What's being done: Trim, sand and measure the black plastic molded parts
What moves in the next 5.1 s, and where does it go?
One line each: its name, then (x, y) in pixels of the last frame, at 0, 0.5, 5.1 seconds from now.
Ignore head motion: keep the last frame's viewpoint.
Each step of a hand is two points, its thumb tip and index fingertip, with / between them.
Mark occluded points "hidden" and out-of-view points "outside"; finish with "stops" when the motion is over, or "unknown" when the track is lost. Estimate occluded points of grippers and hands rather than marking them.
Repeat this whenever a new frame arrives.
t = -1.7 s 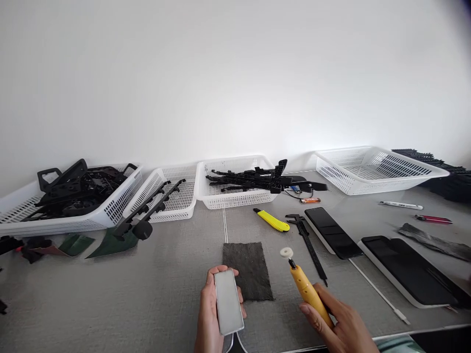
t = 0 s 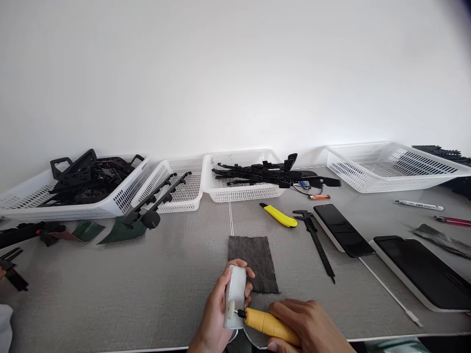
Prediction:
yellow rotary polishing tool: (269, 326) (269, 326) (272, 336)
right hand: (268, 351)/(279, 337) (267, 351)/(277, 338) outside/(284, 344)

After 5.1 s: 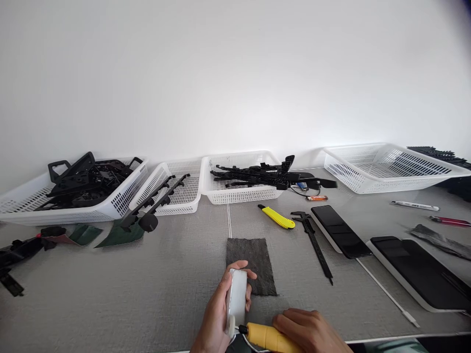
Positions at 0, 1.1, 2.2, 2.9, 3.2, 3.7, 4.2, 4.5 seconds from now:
yellow rotary polishing tool: (270, 339) (272, 329) (269, 342) (269, 341) (273, 318) (274, 314) (275, 301) (275, 301)
right hand: outside/(283, 347) (268, 349)/(281, 339) outside/(281, 346) outside/(282, 344) (268, 336)/(279, 330) (269, 329)/(281, 326) (269, 315)/(280, 314) (268, 313)/(280, 312)

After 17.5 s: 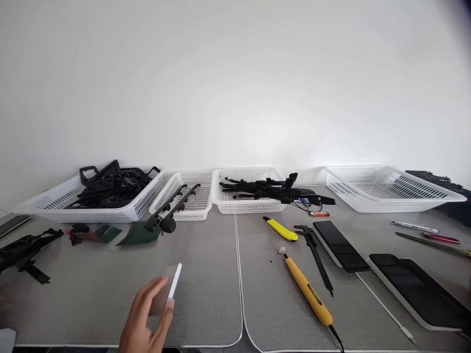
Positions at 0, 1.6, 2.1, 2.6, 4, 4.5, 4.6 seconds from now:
silver-white rectangular block: (166, 290) (163, 273) (162, 276) (163, 274) (182, 268) stops
yellow rotary polishing tool: (307, 289) (307, 289) (307, 289) (307, 289) (307, 289) (307, 289) (292, 282)
left hand: (169, 295)/(168, 278) (166, 279)/(168, 268) (167, 278)/(168, 268) (166, 278)/(166, 267) (187, 273)/(184, 256) (325, 309)/(323, 300) (309, 303)/(308, 295)

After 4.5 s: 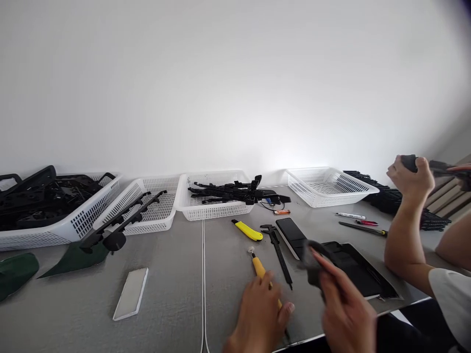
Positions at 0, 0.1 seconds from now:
yellow rotary polishing tool: (266, 284) (256, 287)
left hand: (286, 308)/(286, 298) (273, 304)/(273, 296)

